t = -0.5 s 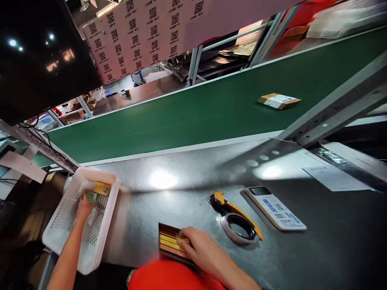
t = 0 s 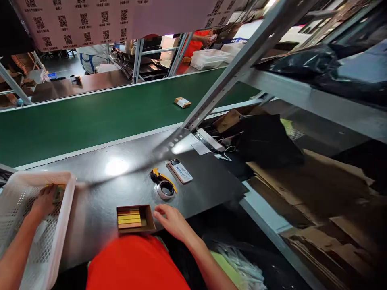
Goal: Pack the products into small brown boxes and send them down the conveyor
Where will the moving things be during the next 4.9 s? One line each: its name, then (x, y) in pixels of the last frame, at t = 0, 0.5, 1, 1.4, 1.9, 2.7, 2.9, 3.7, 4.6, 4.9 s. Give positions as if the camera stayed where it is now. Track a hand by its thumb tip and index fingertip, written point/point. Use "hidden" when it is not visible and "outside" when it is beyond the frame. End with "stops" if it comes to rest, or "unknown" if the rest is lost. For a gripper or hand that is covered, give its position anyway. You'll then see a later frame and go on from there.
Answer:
small brown cardboard box: (135, 219) (134, 221) (138, 224) (140, 226) (131, 222) (139, 224) (136, 223) (136, 221) (134, 222) (137, 224)
green product packet: (50, 193) (50, 195) (145, 220) (138, 222) (119, 214) (140, 224) (140, 226) (140, 226) hidden hidden
yellow product packet: (59, 188) (57, 187) (150, 218) (147, 228) (129, 223) (148, 224) (148, 224) hidden hidden hidden
left hand: (48, 204)/(55, 187) (61, 197)/(49, 187) (137, 230)/(140, 204) (129, 229)/(131, 208) (119, 215)/(113, 206) (131, 224)/(131, 221) (126, 224)/(126, 221) (145, 239)/(136, 225) (127, 226)/(132, 216) (127, 228)/(131, 217)
right hand: (155, 211)/(152, 213) (150, 209)/(147, 210) (155, 206)/(150, 207) (156, 215)/(151, 214) (137, 227)/(134, 228) (158, 221)/(151, 218) (156, 228)/(151, 224) (147, 234)/(143, 231) (141, 234)/(135, 218) (163, 190)/(160, 181)

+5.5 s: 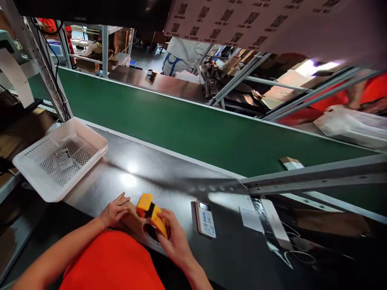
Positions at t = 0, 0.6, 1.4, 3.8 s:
small brown cardboard box: (133, 219) (97, 211) (100, 196) (164, 207)
yellow tape dispenser: (152, 218) (137, 219) (143, 229) (166, 239)
left hand: (125, 211)/(130, 210) (121, 203)/(123, 206) (117, 192)/(118, 199) (123, 184)/(118, 194)
right hand: (159, 231)/(156, 216) (151, 234)/(143, 220) (157, 247)/(144, 225) (170, 261)/(156, 240)

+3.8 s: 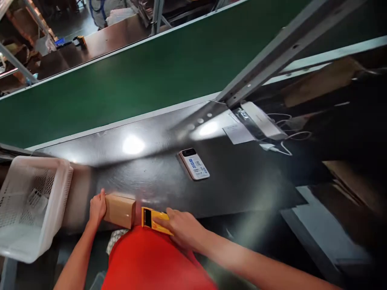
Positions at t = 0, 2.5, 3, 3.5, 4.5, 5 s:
small brown cardboard box: (119, 210) hidden (105, 210) stops
yellow tape dispenser: (157, 222) hidden (185, 185) stops
white shipping label: (37, 201) hidden (91, 211) (95, 235) (98, 221) (98, 222)

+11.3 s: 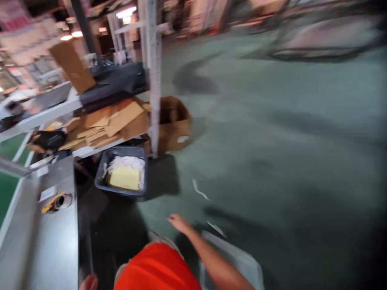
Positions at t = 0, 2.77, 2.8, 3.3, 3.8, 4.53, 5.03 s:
flat brown cardboard box blank: hidden outside outside outside outside outside (38, 287)

